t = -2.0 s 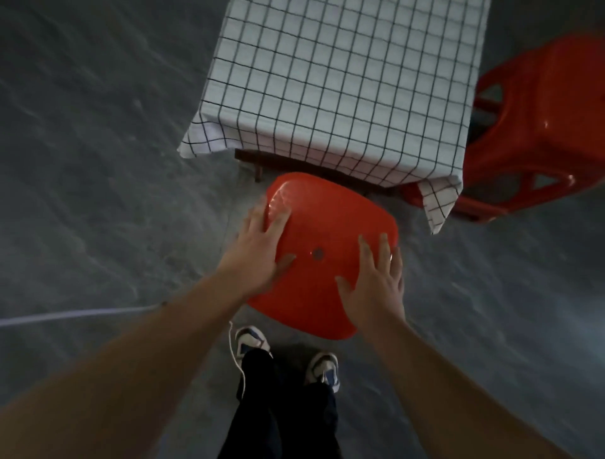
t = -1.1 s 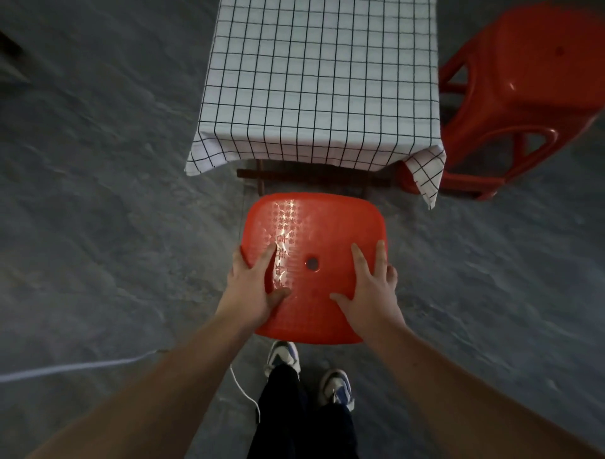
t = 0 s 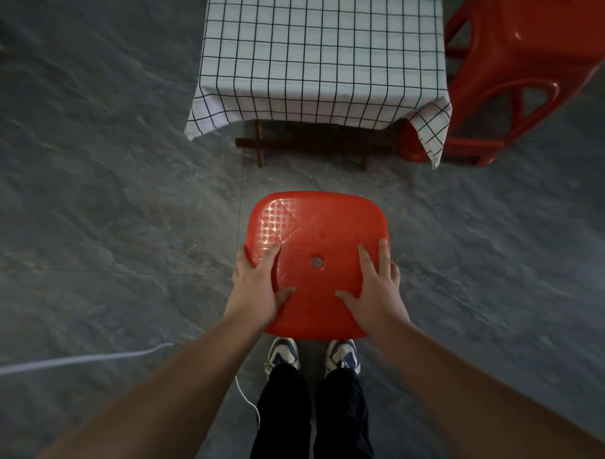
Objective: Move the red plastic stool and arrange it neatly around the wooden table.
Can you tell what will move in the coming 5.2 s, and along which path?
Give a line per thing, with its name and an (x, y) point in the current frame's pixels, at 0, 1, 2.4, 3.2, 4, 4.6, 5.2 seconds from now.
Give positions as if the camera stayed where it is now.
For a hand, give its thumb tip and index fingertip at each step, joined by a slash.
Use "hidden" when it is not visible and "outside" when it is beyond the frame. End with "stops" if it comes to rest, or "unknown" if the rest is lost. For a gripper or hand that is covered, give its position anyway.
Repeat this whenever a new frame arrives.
red plastic stool: (525, 62) (525, 62) (525, 62) (525, 62) (525, 62) (525, 62) (512, 44)
left hand: (295, 287)/(276, 241) (293, 289)/(275, 243) outside outside outside outside (589, 15)/(554, 14)
right hand: (338, 290)/(364, 241) (337, 293)/(363, 245) outside outside outside outside outside

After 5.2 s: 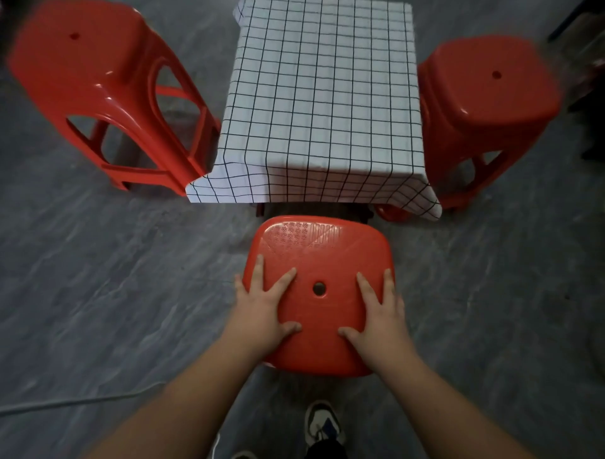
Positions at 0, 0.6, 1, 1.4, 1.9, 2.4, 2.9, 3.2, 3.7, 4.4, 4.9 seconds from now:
red plastic stool: (320, 290) (312, 316) (309, 341) (307, 351) (309, 348) (303, 360) stops
left hand: (300, 324)/(293, 264) (293, 366)/(283, 303) (284, 406)/(277, 340) (282, 419)/(274, 353) (282, 419)/(274, 353) outside/(221, 421) unknown
right hand: (338, 326)/(361, 269) (333, 367)/(356, 305) (326, 409)/(352, 345) (325, 421)/(349, 356) (325, 421)/(349, 356) outside unknown

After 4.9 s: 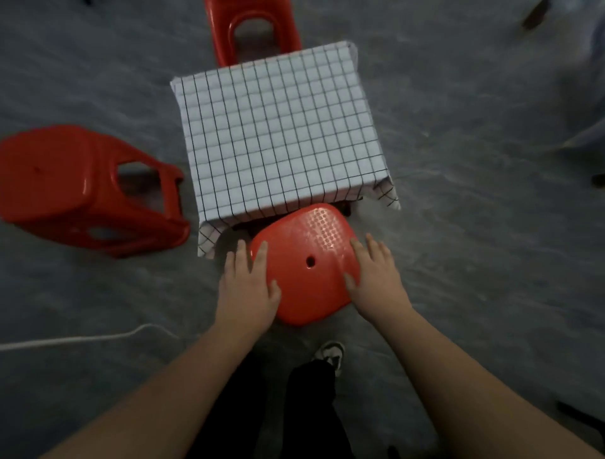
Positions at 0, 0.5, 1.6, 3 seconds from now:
red plastic stool: (309, 263) (311, 263) (322, 312) (328, 335)
left hand: (275, 280)/(262, 241) (301, 285)/(273, 252) (303, 342)/(289, 298) (311, 369)/(297, 326)
right hand: (345, 272)/(355, 237) (325, 275)/(324, 237) (334, 333)/(344, 294) (343, 360)/(351, 320)

